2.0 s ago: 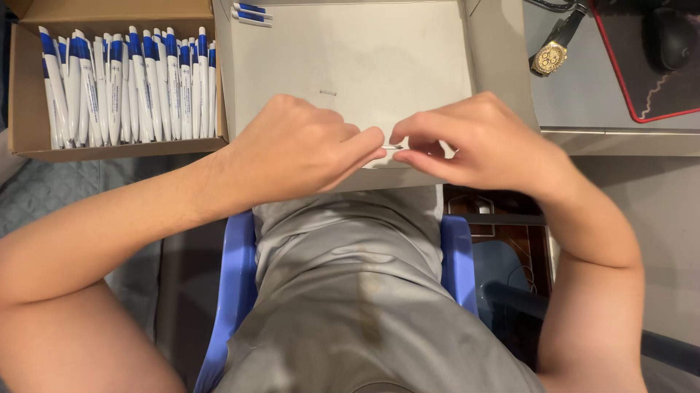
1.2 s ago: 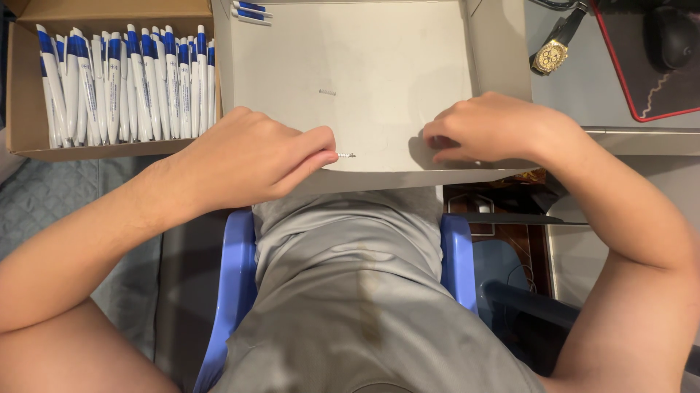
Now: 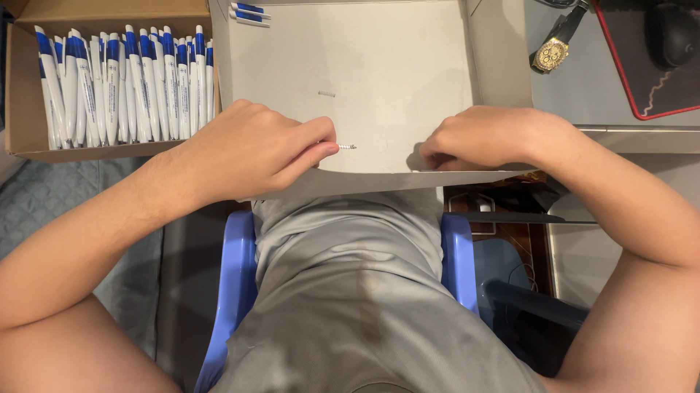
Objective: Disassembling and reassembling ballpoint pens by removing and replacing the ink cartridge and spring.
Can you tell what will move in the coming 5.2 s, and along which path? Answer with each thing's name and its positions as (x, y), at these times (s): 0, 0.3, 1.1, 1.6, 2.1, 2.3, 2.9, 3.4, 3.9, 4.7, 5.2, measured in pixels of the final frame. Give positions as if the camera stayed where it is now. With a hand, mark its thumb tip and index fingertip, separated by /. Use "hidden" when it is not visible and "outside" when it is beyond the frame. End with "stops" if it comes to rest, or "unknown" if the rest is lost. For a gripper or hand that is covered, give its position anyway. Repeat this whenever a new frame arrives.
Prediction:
ink refill with spring: (342, 146) (343, 144) (364, 117) (370, 146) hidden hidden hidden hidden hidden hidden hidden
white pen barrel: hidden hidden (440, 124) (400, 149) (394, 141) (394, 125) (392, 128) (391, 131) (389, 130) (408, 104) (403, 106)
left hand: (328, 145)/(310, 151) (328, 143)/(313, 148) (356, 114)/(342, 114) (364, 137)/(337, 142) (359, 145)/(386, 109) (379, 126)/(385, 62) (271, 149)/(266, 157) (275, 172)/(270, 179) (272, 170)/(267, 174) (265, 164)/(262, 161) (398, 135)/(392, 134)
right hand: (450, 163)/(454, 173) (456, 160)/(458, 169) (447, 129)/(436, 120) (405, 151)/(401, 142) (393, 147)/(386, 134) (396, 135)/(391, 122) (400, 136)/(398, 128) (398, 138)/(398, 131) (398, 138)/(397, 130) (407, 118)/(408, 108) (395, 126)/(397, 114)

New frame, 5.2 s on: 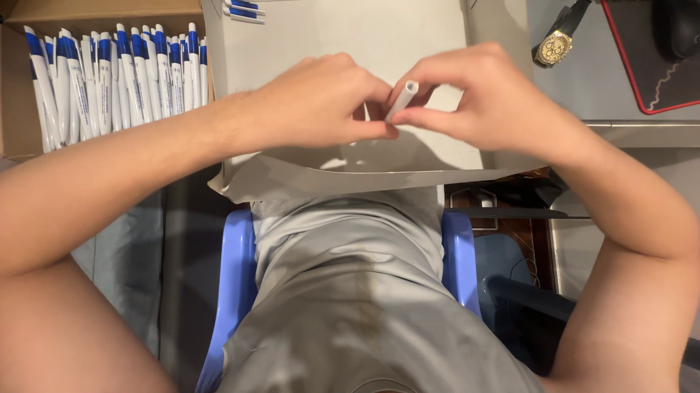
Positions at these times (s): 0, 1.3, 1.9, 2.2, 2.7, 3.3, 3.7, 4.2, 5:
ink refill with spring: hidden hidden hidden (367, 161) (381, 170) (380, 170) (381, 167) (382, 152) (410, 111)
white pen barrel: (400, 103) (317, 103) (330, 121) (336, 157) (337, 154) (342, 107) (328, 103) (340, 129) (339, 74)
white pen barrel: hidden hidden (418, 101) (398, 103) stops
left hand: (395, 132)/(389, 131) (305, 113)/(278, 124) (320, 132)/(293, 149) (314, 161)/(310, 175) (325, 169)/(309, 172) (334, 119)/(323, 141) (306, 131)/(294, 126) (313, 163)/(309, 146) (333, 88)/(308, 105)
right hand: (392, 123)/(394, 111) (481, 172)/(498, 163) (457, 132)/(484, 128) (456, 168)/(462, 182) (431, 162)/(433, 167) (403, 168)/(407, 166) (398, 174)/(404, 154) (402, 152)/(405, 147) (424, 103)/(424, 95)

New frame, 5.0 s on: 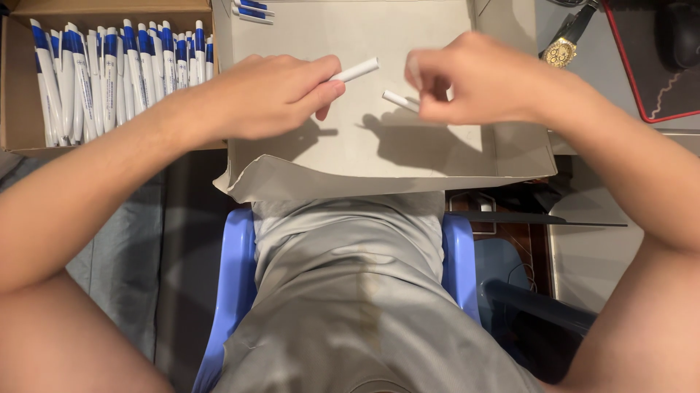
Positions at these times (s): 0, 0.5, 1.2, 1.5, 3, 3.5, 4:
ink refill with spring: (418, 112) (462, 55) (424, 103) (426, 100) hidden hidden hidden
white pen barrel: (348, 73) (361, 94) (348, 78) (347, 79) (424, 100) (436, 102) (441, 104)
blue pen top with white clip: (253, 5) (253, 5) (253, 5) (253, 5) hidden hidden (294, 28)
left hand: (342, 86)/(315, 103) (351, 108)/(348, 123) (330, 89)/(338, 84) (330, 89)/(337, 86) unknown
right hand: (431, 104)/(431, 96) (446, 69)/(456, 67) (442, 111)/(430, 113) (433, 102)/(419, 101) (441, 86)/(430, 88) (447, 96)/(433, 97) (449, 93)/(438, 97)

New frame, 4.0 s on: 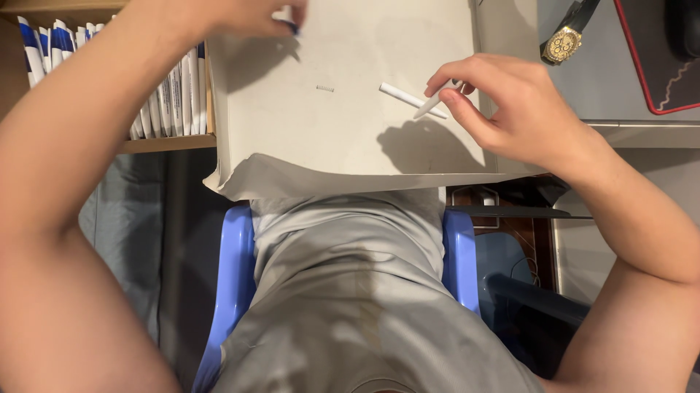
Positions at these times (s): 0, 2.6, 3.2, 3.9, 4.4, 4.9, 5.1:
white pen barrel: (436, 98) (418, 116) (416, 116) (451, 61) hidden hidden hidden
blue pen top with white clip: (288, 21) (406, 115) (402, 117) (438, 49) (423, 58) (417, 63) (415, 65)
right hand: (445, 87)/(433, 91) (417, 122)/(396, 115) (415, 125)/(397, 116) (434, 61)/(423, 61) (422, 72)/(415, 71) (419, 76)/(433, 87) (418, 77)/(428, 87)

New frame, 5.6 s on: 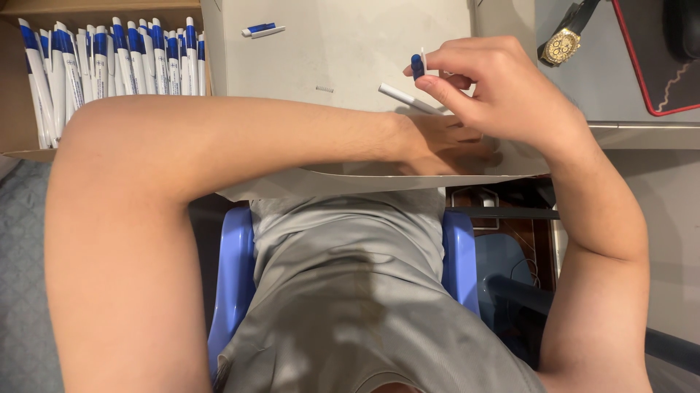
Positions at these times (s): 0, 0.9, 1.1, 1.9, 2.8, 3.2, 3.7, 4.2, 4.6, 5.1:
white pen barrel: (411, 100) (411, 100) (411, 100) (411, 100) (411, 100) (411, 100) (399, 102) (424, 90) (399, 79) (399, 79)
thin white ink refill: hidden hidden hidden hidden hidden hidden (413, 155) (396, 135) stops
left hand: (453, 169)/(494, 163) (344, 152)/(353, 168) (319, 164)/(312, 166) (269, 162)/(262, 178) (378, 167)/(407, 181) (402, 179)/(440, 185) (400, 179)/(446, 167) (385, 147)/(424, 110) (322, 60)/(327, 41) (347, 73)/(352, 38)
right hand: (420, 79)/(436, 89) (418, 78)/(452, 92) (417, 80)/(447, 93) (415, 81)/(452, 94) (415, 80)/(450, 93) (418, 80)/(451, 93) (419, 79)/(442, 91) (427, 71)/(466, 85) (423, 74)/(461, 88) (417, 82)/(440, 90)

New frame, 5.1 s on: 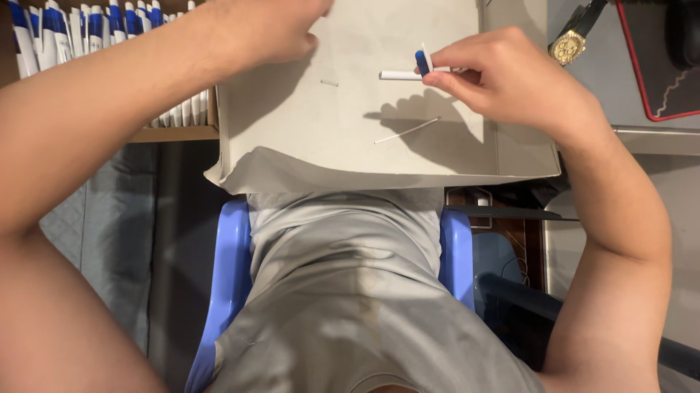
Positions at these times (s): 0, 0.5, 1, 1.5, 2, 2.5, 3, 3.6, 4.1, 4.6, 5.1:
white pen barrel: hidden (438, 78) (431, 93) (422, 110) (428, 117) (431, 135) (430, 155) (436, 155) (437, 138) (434, 136) (425, 134)
blue pen top with white clip: (423, 62) (421, 69) (379, 72) (383, 110) (399, 116) (377, 133) (350, 151) (362, 165) (356, 147) (351, 142) (355, 132)
left hand: (356, 67)/(363, 31) (420, 79)/(419, 69) (373, 78)/(380, 64) (386, 118)/(391, 97) (393, 118)/(393, 108) (391, 132)/(397, 131) (365, 155)/(366, 141) (390, 176)/(395, 144) (380, 147)/(386, 132) (374, 142)/(375, 137) (361, 131)/(366, 134)
right hand: (428, 79)/(451, 88) (423, 90)/(456, 98) (465, 79)/(420, 45) (421, 121)/(394, 80) (414, 128)/(393, 78) (405, 152)/(401, 97) (475, 152)/(480, 143) (488, 153)/(466, 145) (522, 117)/(484, 116) (577, 108)/(610, 71) (461, 130)/(454, 123)

